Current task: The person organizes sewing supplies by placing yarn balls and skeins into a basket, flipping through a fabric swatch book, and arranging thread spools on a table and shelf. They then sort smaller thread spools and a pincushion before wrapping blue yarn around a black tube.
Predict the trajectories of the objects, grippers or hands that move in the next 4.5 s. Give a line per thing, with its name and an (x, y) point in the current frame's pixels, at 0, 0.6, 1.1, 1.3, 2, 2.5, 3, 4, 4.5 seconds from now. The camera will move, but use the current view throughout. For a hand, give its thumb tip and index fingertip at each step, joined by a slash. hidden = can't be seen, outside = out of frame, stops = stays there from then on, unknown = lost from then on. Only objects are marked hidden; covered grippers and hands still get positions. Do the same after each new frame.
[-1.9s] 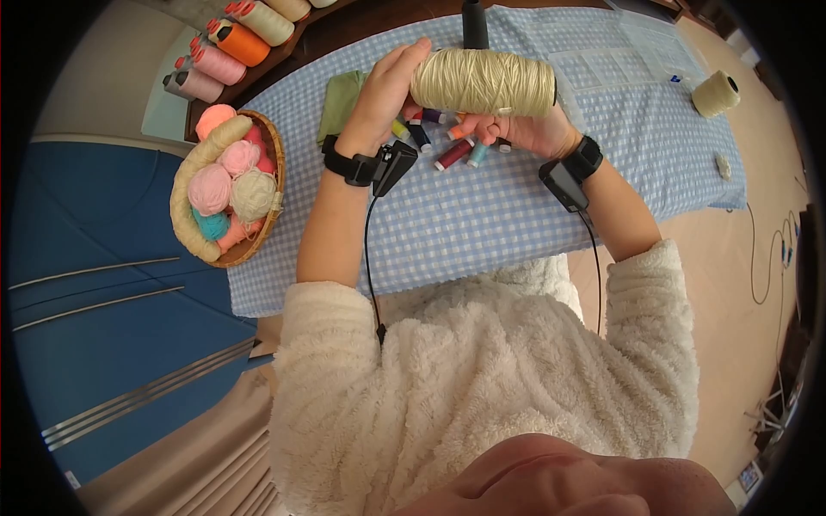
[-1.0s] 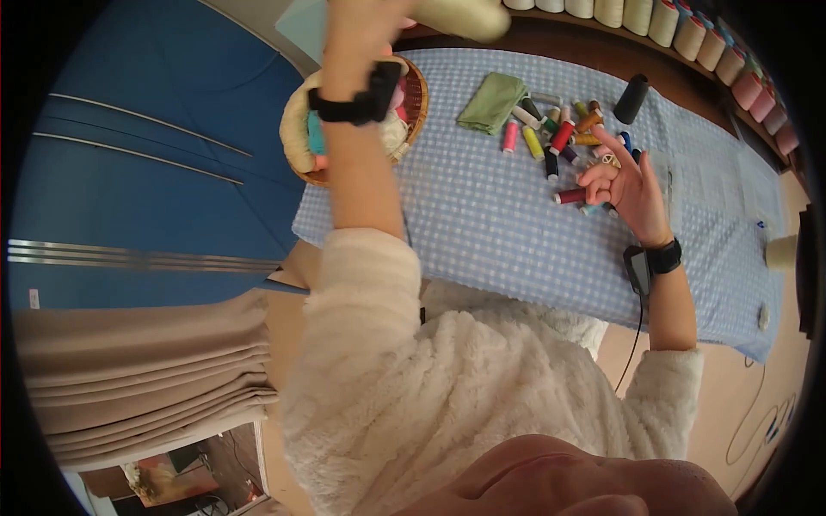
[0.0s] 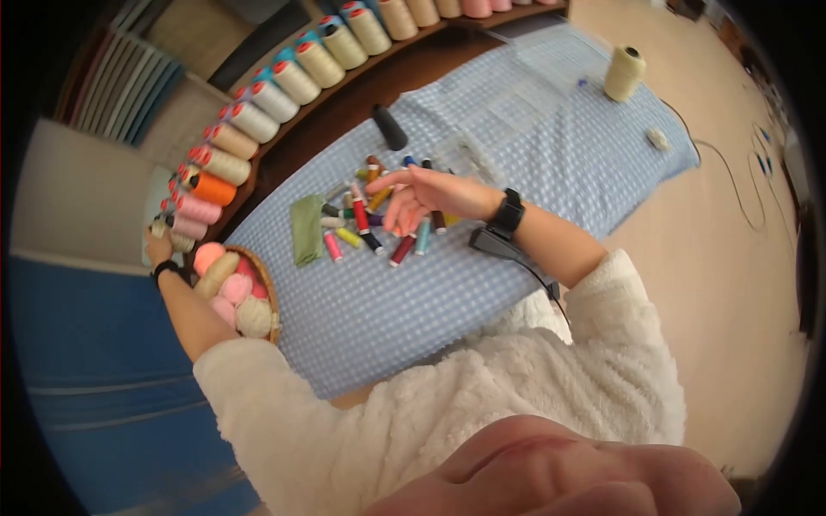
left hand: (164, 227)/(148, 226) (171, 241)/(166, 241) (145, 234)/(126, 221) unknown
right hand: (408, 161)/(369, 193) (405, 165)/(372, 192) (430, 136)/(396, 112) (556, 381)/(489, 134) (630, 484)/outside (684, 433)/(709, 476) (664, 411)/(661, 450) (762, 290)/(781, 230) (488, 163)/(467, 139)

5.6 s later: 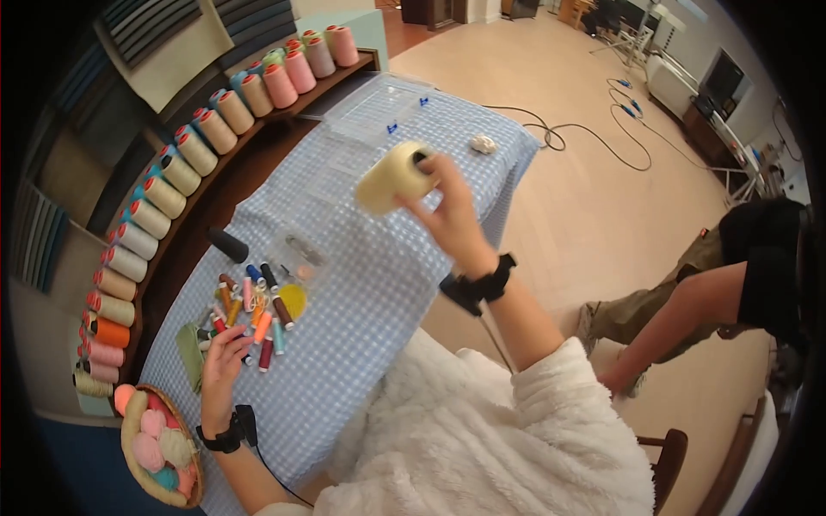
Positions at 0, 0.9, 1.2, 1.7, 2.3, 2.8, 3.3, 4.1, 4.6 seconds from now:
large pale yellow thread cone: (395, 178) (199, 361) (202, 360) (197, 333) (206, 315) (214, 329) (207, 339) (212, 310) (203, 332)
left hand: (241, 356)/(239, 327) (219, 367)/(194, 343) (206, 366)/(190, 345) (183, 375)/(178, 336) (212, 365)/(191, 345) (216, 363)/(205, 361) (228, 367)/(217, 361) (226, 369)/(220, 364) (215, 356)/(187, 335)
right hand: (395, 199)/(416, 166) (233, 395)/(190, 354) (241, 381)/(201, 336) (199, 350)/(185, 313) (206, 294)/(192, 321) (211, 306)/(200, 323) (200, 329)/(192, 325) (204, 323)/(199, 287) (218, 359)/(185, 307)

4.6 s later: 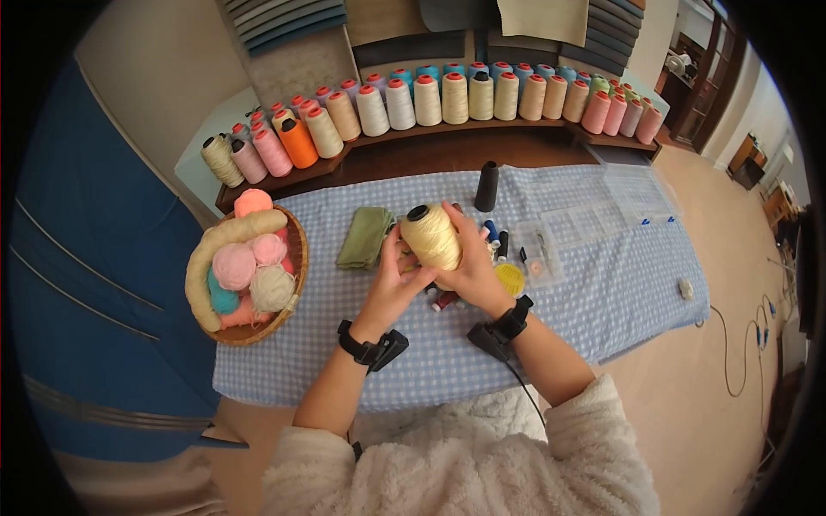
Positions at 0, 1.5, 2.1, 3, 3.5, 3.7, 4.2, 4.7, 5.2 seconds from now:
left hand: (434, 267)/(408, 224) (414, 267)/(388, 225) (394, 251)/(386, 222) (397, 249)/(386, 217) (395, 249)/(382, 217) (403, 254)/(386, 215) (412, 263)/(386, 215) (415, 263)/(390, 218) (418, 269)/(390, 218)
right hand: (425, 269)/(442, 205) (449, 242)/(448, 213) (446, 252)/(451, 213) (441, 253)/(451, 215) (442, 248)/(453, 208) (444, 253)/(455, 207) (443, 258)/(449, 209) (446, 263)/(451, 211) (439, 268)/(450, 219)

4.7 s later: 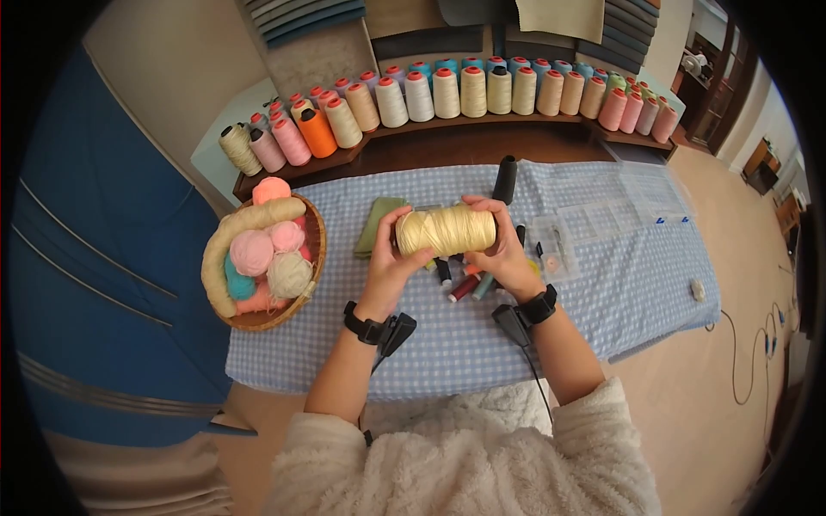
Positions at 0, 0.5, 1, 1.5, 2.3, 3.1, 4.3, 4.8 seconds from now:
large pale yellow thread cone: (445, 231) (445, 233) (442, 232) (436, 229) (436, 227) (415, 216) (435, 230) (435, 231)
right hand: (464, 253)/(470, 202) (457, 258)/(468, 210) (456, 259)/(467, 201) (471, 235)/(472, 199) (483, 221)/(485, 219) (490, 214)/(489, 221) (468, 235)/(473, 229) (468, 234)/(472, 228)

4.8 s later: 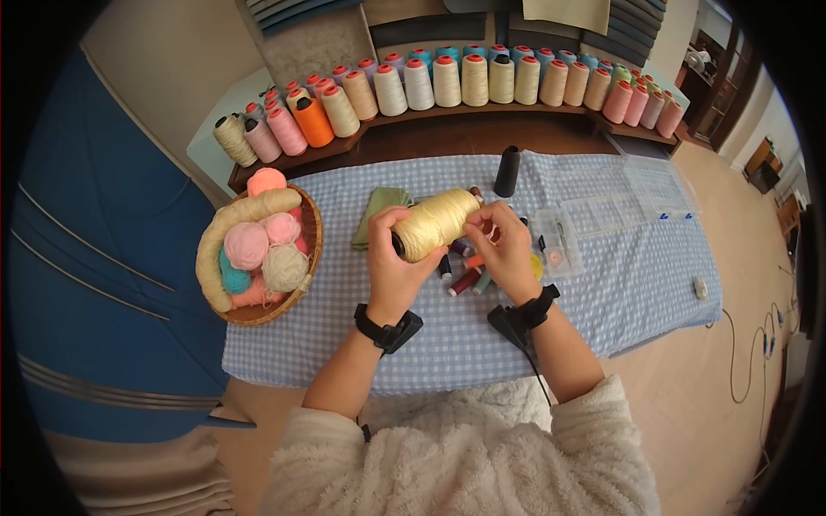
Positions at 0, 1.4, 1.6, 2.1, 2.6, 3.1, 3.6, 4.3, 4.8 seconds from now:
large pale yellow thread cone: (435, 223) (443, 225) (448, 227) (441, 225) (437, 228) (443, 232) (439, 231) (442, 230) (466, 260)
left hand: (440, 247)/(406, 212) (432, 249)/(408, 203) (436, 255)/(412, 207) (430, 250)/(406, 200) (424, 236)/(405, 196) (438, 253)/(414, 210) (433, 246)/(414, 210) (431, 242)/(421, 213) (458, 279)/(446, 225)
right hand: (469, 226)/(474, 221) (460, 246)/(467, 198) (468, 238)/(473, 206) (463, 241)/(475, 219) (455, 255)/(472, 232) (455, 248)/(463, 210) (450, 255)/(461, 211) (458, 241)/(464, 191) (487, 286)/(488, 233)

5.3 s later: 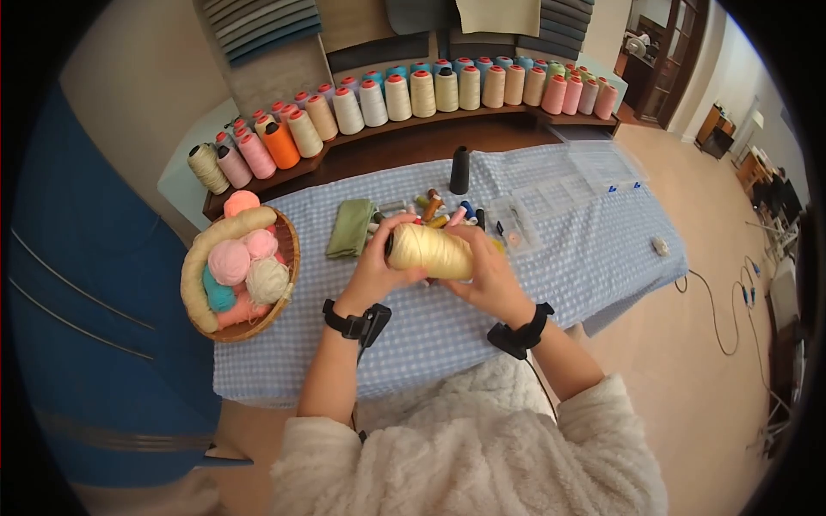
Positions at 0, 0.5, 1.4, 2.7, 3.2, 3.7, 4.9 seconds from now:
large pale yellow thread cone: (431, 252) (582, 199) (575, 184) (484, 159) stops
tangled bundle of cream cord: hidden (464, 227) (464, 227) (463, 214) (413, 230) (404, 232) (443, 209)
left hand: (427, 273)/(414, 218) (366, 224)/(365, 205) (357, 221)/(357, 208) (362, 225)/(360, 208) (404, 236)/(401, 222) (388, 231)/(389, 229) (366, 243)/(359, 236)
right hand: (446, 278)/(449, 234) (559, 217)/(580, 195) (552, 208)/(564, 181) (469, 215)/(467, 209) (418, 224)/(411, 226) (415, 247)/(400, 228) (462, 211)/(448, 196)

